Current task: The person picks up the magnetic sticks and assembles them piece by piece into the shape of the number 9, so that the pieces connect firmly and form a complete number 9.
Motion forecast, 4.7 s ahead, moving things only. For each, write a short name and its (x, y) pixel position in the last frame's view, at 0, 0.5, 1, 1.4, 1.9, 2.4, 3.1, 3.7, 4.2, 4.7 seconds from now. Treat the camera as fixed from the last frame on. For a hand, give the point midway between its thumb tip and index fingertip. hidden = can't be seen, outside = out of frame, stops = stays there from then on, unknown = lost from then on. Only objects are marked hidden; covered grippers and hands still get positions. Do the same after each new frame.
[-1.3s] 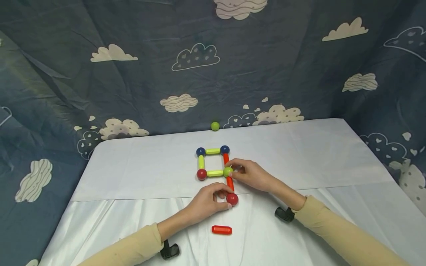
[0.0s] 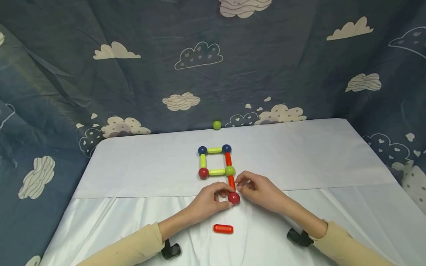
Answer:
red magnetic stick: (224, 229) (224, 229) (224, 229) (217, 240) (215, 234) (217, 200) stops
left hand: (239, 197) (232, 199) (231, 226) (228, 225) (222, 235) (225, 201) (228, 199) (215, 149) (219, 125) (224, 124)
right hand: (244, 186) (239, 197) stops

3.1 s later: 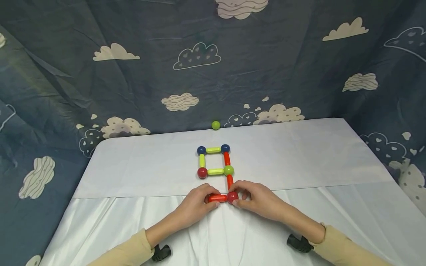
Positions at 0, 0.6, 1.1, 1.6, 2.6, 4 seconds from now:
green magnetic ball: (216, 125) (216, 125) (216, 125) (217, 125) (209, 130) (204, 201)
left hand: (226, 198) (214, 148) (218, 125) (222, 124) (216, 131) (212, 200)

